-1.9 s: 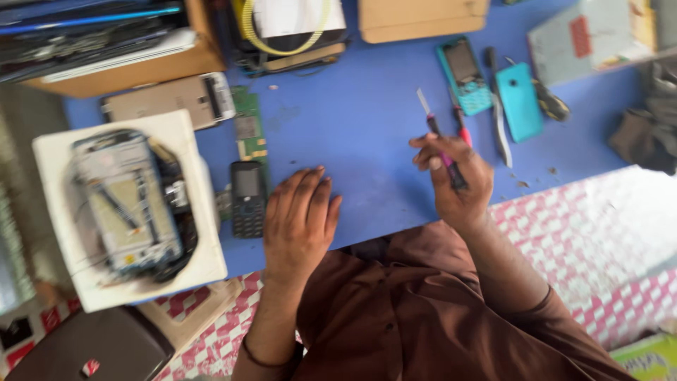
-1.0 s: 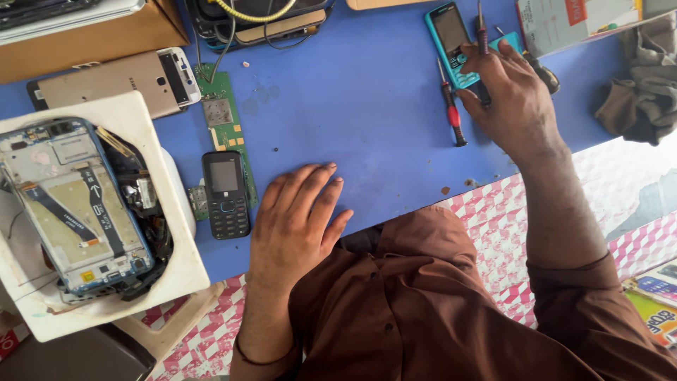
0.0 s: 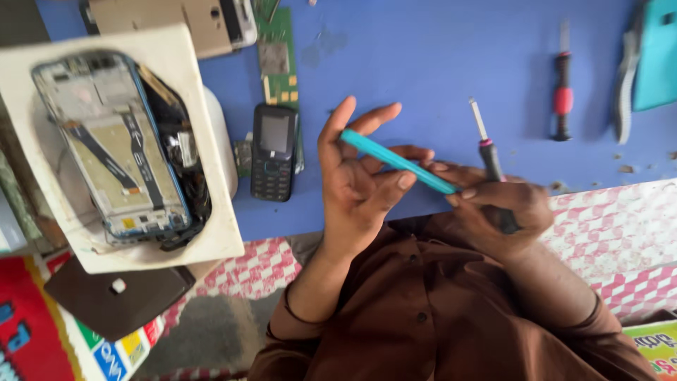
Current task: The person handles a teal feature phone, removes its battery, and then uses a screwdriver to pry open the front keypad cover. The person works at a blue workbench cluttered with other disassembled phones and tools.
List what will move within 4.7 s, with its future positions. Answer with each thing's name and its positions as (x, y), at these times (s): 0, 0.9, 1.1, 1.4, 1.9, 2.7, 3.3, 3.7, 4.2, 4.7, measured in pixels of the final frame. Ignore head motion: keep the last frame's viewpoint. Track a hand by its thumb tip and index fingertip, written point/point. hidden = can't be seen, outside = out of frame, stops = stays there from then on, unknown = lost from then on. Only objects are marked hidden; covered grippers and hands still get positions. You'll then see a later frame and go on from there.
teal feature phone: (400, 162) (396, 155) (391, 157) (385, 160) (390, 168) (393, 165) (385, 156) (386, 156) (389, 157) (418, 155)
pink and black screwdriver: (491, 164) (482, 159) (484, 159) (505, 152) (481, 161) (492, 149) (479, 143) (479, 156) (480, 165) (489, 148)
left hand: (412, 176)/(351, 104) (408, 179)/(336, 99) (410, 180)/(334, 94) (404, 180)/(328, 96) (434, 193)/(321, 131) (413, 185)/(326, 132) (398, 169)/(324, 106) (393, 173)/(324, 108) (355, 174)/(326, 114) (422, 192)/(349, 112)
right hand: (452, 189)/(477, 187) (443, 200)/(467, 182) (454, 190)/(472, 183) (505, 182)/(484, 167) (440, 202)/(463, 183) (454, 198)/(486, 175) (441, 214)/(471, 173) (423, 212)/(458, 189) (421, 207)/(455, 193) (471, 202)/(480, 176)

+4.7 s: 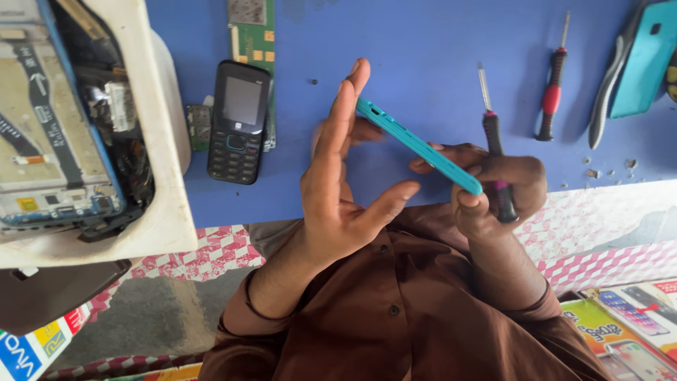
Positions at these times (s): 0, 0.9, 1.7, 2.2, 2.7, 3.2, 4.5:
teal feature phone: (419, 146) (451, 145) (400, 129) (389, 114) (391, 115) (390, 114) (392, 108)
pink and black screwdriver: (494, 144) (518, 128) (542, 190) (510, 223) (510, 217) (514, 209) (472, 223)
left hand: (418, 189)/(340, 83) (445, 196)/(384, 80) (394, 157)/(358, 53) (372, 134)/(342, 41) (385, 140)/(337, 45) (417, 157)/(338, 41) (420, 148)/(343, 37)
right hand: (469, 204)/(477, 174) (522, 161)/(517, 137) (615, 249)/(530, 155) (505, 231)/(500, 194) (508, 220)/(498, 190) (503, 204)/(492, 183) (457, 198)/(474, 200)

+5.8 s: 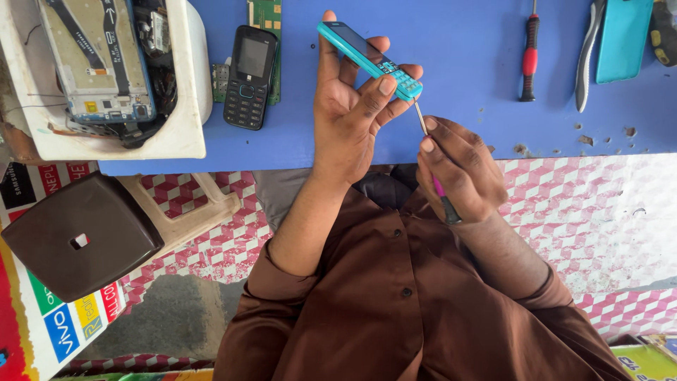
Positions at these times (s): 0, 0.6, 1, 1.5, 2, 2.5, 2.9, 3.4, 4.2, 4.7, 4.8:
teal feature phone: (370, 60) (379, 69) (379, 63) (376, 65) (376, 59) (375, 54) (373, 53) (378, 53) (384, 49) stops
pink and black screwdriver: (435, 162) (507, 116) (489, 155) (440, 165) (508, 129) (488, 126) (490, 125) (492, 128) (492, 122) (475, 136) (469, 139)
left hand: (390, 82)/(331, 13) (390, 90)/(349, 19) (390, 82)/(347, 11) (385, 82)/(342, 15) (400, 83)/(337, 18) (402, 80)/(330, 18) (406, 80)/(326, 21) (413, 83)/(325, 21) (421, 75)/(336, 16) (417, 72)/(330, 13) (416, 72)/(327, 13)
right hand: (422, 144)/(431, 141) (473, 111)/(471, 103) (444, 135)/(456, 125) (425, 136)/(433, 142) (470, 128)/(484, 113) (460, 120)/(450, 110) (463, 113)/(453, 107) (463, 109)/(454, 107) (456, 109)/(447, 104) (450, 114)/(442, 100) (445, 116)/(441, 99)

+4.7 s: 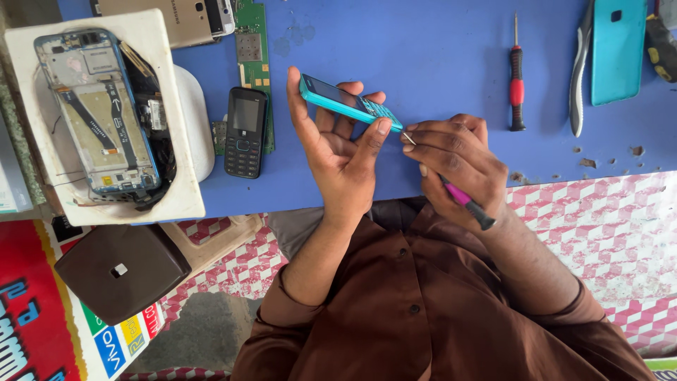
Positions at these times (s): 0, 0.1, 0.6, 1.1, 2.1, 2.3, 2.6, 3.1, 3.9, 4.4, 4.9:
teal feature phone: (351, 104) (350, 104) (351, 113) (353, 115) (359, 118) (359, 119) (359, 123) (361, 124) (358, 119) stops
pink and black screwdriver: (447, 182) (441, 185) (454, 192) (461, 194) (464, 194) (463, 198) (466, 201) (467, 199) (468, 191) (473, 181) (468, 188)
left hand: (388, 124)/(300, 80) (386, 124)/(298, 81) (382, 137)/(306, 76) (375, 139)/(313, 75) (378, 140)/(322, 76) (378, 142)/(321, 71) (381, 148)/(323, 70) (381, 147)/(326, 70) (384, 146)/(321, 71) (388, 151)/(328, 64) (388, 144)/(322, 66)
right hand: (423, 160)/(411, 151) (419, 162)/(409, 151) (423, 179)/(414, 164) (434, 188)/(422, 171) (439, 187)/(425, 174) (439, 188)/(424, 175) (438, 189)/(425, 178) (439, 186)/(427, 179) (435, 179)/(429, 167) (439, 175)/(427, 162) (433, 179)/(422, 159)

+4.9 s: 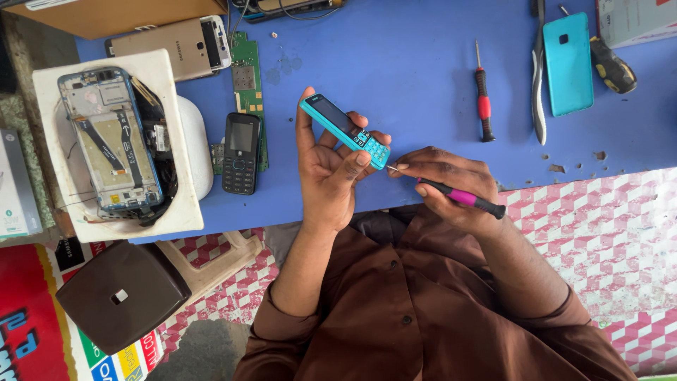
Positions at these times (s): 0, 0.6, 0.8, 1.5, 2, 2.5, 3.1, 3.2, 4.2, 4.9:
pink and black screwdriver: (446, 190) (446, 197) (445, 197) (443, 199) (454, 178) (450, 189) (430, 208) (421, 212) (437, 205) (459, 185)
left hand: (370, 153)/(311, 89) (370, 156)/(313, 92) (369, 156)/(312, 92) (370, 155)/(313, 92) (371, 159)/(317, 89) (369, 153)/(313, 93) (371, 152)/(310, 93) (370, 150)/(310, 94) (372, 158)/(296, 99) (383, 158)/(310, 92)
right hand: (414, 184)/(404, 167) (411, 190)/(404, 172) (410, 191)/(403, 172) (408, 191)/(404, 171) (425, 179)/(411, 166) (418, 185)/(406, 167) (401, 187)/(399, 169) (395, 187)/(397, 169) (408, 194)/(405, 179) (423, 179)/(407, 172)

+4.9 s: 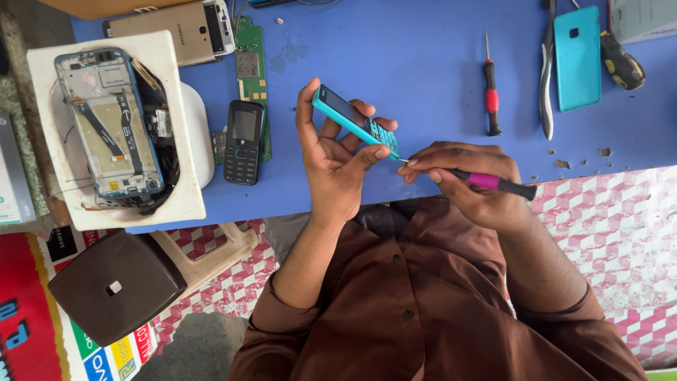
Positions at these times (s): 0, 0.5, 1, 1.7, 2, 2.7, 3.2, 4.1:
pink and black screwdriver: (467, 177) (437, 197) (417, 208) (433, 208) (421, 209) (456, 193) (428, 212) (426, 215)
left hand: (390, 149)/(318, 81) (385, 142)/(309, 83) (388, 151)/(304, 84) (391, 157)/(310, 88) (391, 154)/(302, 94) (385, 153)/(305, 103) (385, 153)/(308, 106) (395, 160)/(307, 91)
right hand: (430, 171)/(414, 163) (406, 171)/(402, 159) (394, 178)/(394, 167) (400, 180)/(414, 173) (397, 177)/(407, 174) (418, 179)/(409, 172) (402, 178)/(404, 174) (398, 179)/(400, 178)

